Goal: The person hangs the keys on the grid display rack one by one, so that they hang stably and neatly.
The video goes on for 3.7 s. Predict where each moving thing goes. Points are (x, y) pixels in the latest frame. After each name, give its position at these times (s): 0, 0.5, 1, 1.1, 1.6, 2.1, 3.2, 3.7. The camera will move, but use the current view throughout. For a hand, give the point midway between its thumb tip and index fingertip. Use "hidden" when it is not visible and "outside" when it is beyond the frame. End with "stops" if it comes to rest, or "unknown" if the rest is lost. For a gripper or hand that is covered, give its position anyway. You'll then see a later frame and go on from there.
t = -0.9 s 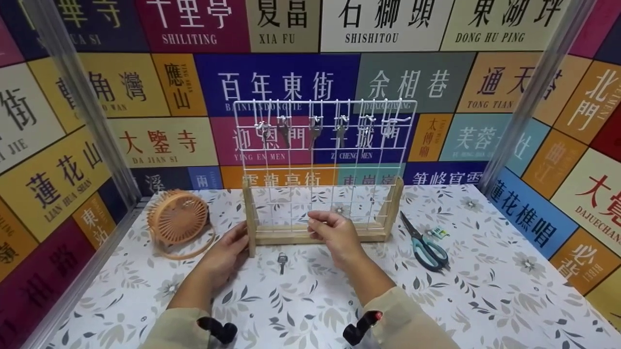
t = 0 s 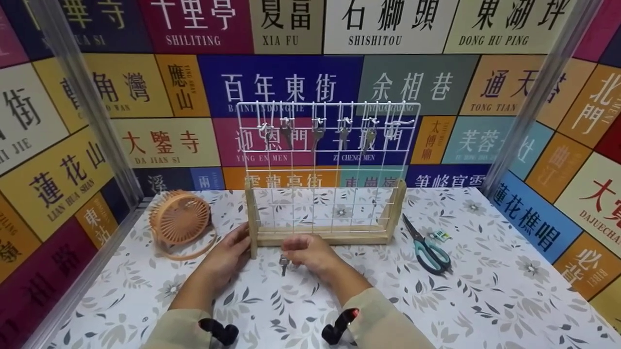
small silver key: (283, 264) (283, 266) (284, 269) (285, 269) (295, 234) (363, 194) (412, 137) (392, 136)
right hand: (289, 246) (288, 254) (288, 257) (289, 257) (301, 216) (366, 175) (423, 114) (419, 126)

